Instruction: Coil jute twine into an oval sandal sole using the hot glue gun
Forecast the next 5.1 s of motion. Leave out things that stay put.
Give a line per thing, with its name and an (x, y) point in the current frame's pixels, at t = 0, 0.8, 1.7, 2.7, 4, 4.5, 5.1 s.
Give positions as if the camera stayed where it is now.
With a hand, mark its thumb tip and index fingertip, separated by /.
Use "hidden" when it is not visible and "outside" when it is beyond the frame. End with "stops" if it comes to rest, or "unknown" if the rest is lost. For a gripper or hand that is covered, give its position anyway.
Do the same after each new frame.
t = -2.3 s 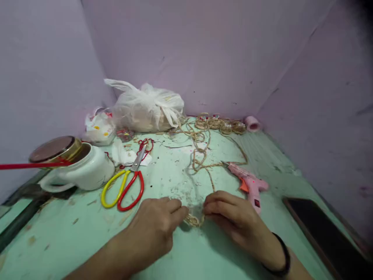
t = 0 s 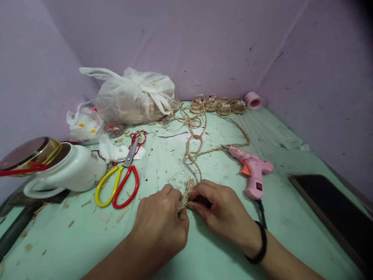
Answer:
coiled jute twine sole: (186, 196) (184, 202) (185, 203) (183, 188) (166, 170) (166, 168) (168, 167)
pink hot glue gun: (252, 166) (252, 166) (252, 166) (252, 166) (252, 164) (243, 159) (221, 171)
left hand: (179, 208)/(179, 208) (179, 216)/(182, 208) (181, 207)/(186, 213) (173, 199)/(183, 193) (172, 183)/(166, 187) (170, 180)/(167, 188) (169, 178)/(174, 173)
right hand: (191, 203)/(190, 206) (195, 201)/(188, 196) (196, 197)/(191, 200) (206, 187)/(201, 175) (247, 173)/(257, 185) (246, 187)/(228, 183) (222, 199)/(213, 191)

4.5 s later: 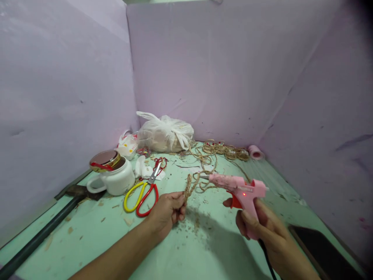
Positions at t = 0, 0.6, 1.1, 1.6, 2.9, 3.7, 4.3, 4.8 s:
coiled jute twine sole: (188, 187) (188, 187) (187, 189) (190, 189) (189, 190) (189, 192) (192, 195) (189, 205)
pink hot glue gun: (242, 191) (228, 198) (226, 200) (225, 203) (236, 194) (240, 193) (257, 185) (253, 199)
left hand: (191, 196)/(186, 204) (190, 195)/(191, 195) (190, 197)/(188, 203) (187, 197)/(189, 200) (186, 197)/(192, 197) (186, 198)/(191, 197) (187, 200)/(186, 199) (181, 209)/(180, 208)
right hand: (243, 208)/(233, 207) (228, 218)/(221, 214) (227, 219)/(222, 216) (225, 221)/(223, 221) (233, 212)/(230, 215) (236, 210)/(233, 211) (247, 196)/(248, 201) (227, 196)/(217, 190)

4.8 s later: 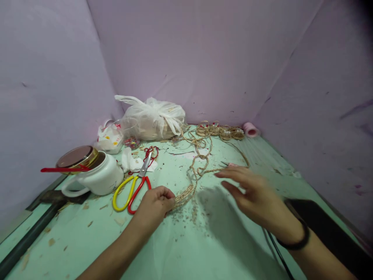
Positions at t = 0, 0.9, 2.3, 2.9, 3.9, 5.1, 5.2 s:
coiled jute twine sole: (184, 196) (189, 215) (189, 218) (190, 217) (192, 225) (187, 224) (188, 224)
left hand: (176, 202)/(174, 202) (179, 221)/(180, 230) (180, 229)/(181, 232) (181, 228)/(182, 234) (188, 233)/(189, 225) (180, 231)/(184, 231) (178, 230)/(184, 231)
right hand: (224, 182)/(213, 177) (210, 216)/(210, 222) (205, 203)/(205, 212) (205, 197)/(201, 203) (205, 221)/(202, 226) (199, 225)/(195, 226) (198, 224)/(195, 226)

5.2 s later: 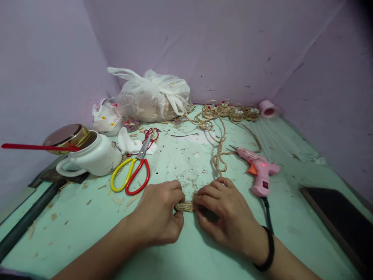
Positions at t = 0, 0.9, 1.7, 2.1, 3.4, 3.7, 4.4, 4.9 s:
coiled jute twine sole: (186, 207) (203, 205) (191, 206) (200, 204) (177, 162) (180, 165) stops
pink hot glue gun: (261, 166) (261, 166) (261, 166) (261, 166) (285, 136) (255, 154) (241, 163) (242, 164)
left hand: (176, 212)/(182, 214) (193, 212)/(195, 217) (186, 213)/(188, 214) (191, 211)/(192, 213) (169, 168)/(175, 163) stops
right hand: (197, 208)/(193, 210) (214, 206)/(206, 207) (200, 210)/(195, 211) (229, 183)/(225, 178) (277, 166)/(272, 152) (269, 176)/(252, 176) (254, 183)/(232, 165) (254, 183)/(233, 165)

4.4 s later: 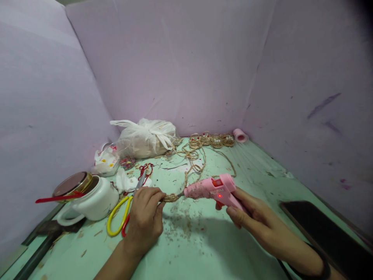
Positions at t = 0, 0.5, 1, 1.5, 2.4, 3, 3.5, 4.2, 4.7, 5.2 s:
coiled jute twine sole: (170, 198) (170, 199) (173, 200) (174, 203) (178, 207) (182, 214) (187, 226) (187, 237) (181, 232) (183, 228)
pink hot glue gun: (217, 189) (217, 190) (217, 190) (216, 191) (219, 186) (248, 171) (243, 176) stops
left hand: (161, 201)/(167, 197) (161, 201)/(167, 198) (160, 201)/(168, 198) (160, 206)/(172, 201) (162, 209)/(175, 205) (171, 217)/(179, 213) (170, 226)/(184, 224) (173, 235)/(187, 233) (173, 214)/(162, 237) (179, 218)/(174, 231)
right hand: (224, 206)/(212, 191) (225, 206)/(211, 191) (224, 204)/(212, 193) (224, 206)/(211, 195) (227, 200)/(218, 199) (248, 176)/(243, 180) (213, 217)/(193, 203) (198, 225)/(196, 234) (195, 233)/(195, 241) (199, 226)/(198, 232)

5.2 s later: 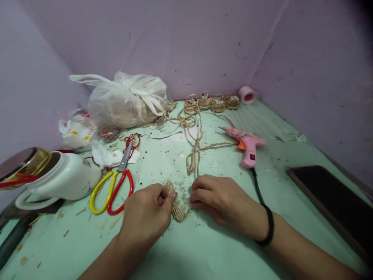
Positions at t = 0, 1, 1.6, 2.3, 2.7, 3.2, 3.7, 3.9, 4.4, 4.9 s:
coiled jute twine sole: (175, 202) (183, 202) (185, 200) (186, 200) (186, 199) (185, 200) (184, 200) (183, 203) (186, 198) (188, 196)
left hand: (171, 192)/(166, 204) (181, 198)/(183, 207) (180, 216)/(187, 207) (177, 204)/(179, 212) (175, 204)/(176, 214) (186, 212)/(176, 215) (187, 208)/(181, 209) (168, 184)/(174, 201) (183, 203)/(181, 201) (182, 203)/(183, 200)
right hand: (194, 200)/(193, 204) (189, 205)/(192, 207) (189, 203)/(194, 206) (191, 201)/(194, 208) (192, 202)/(195, 207) (198, 195)/(186, 178) (199, 198)/(191, 190) (199, 204)/(195, 200) (201, 199)/(195, 199) (241, 156)/(257, 168)

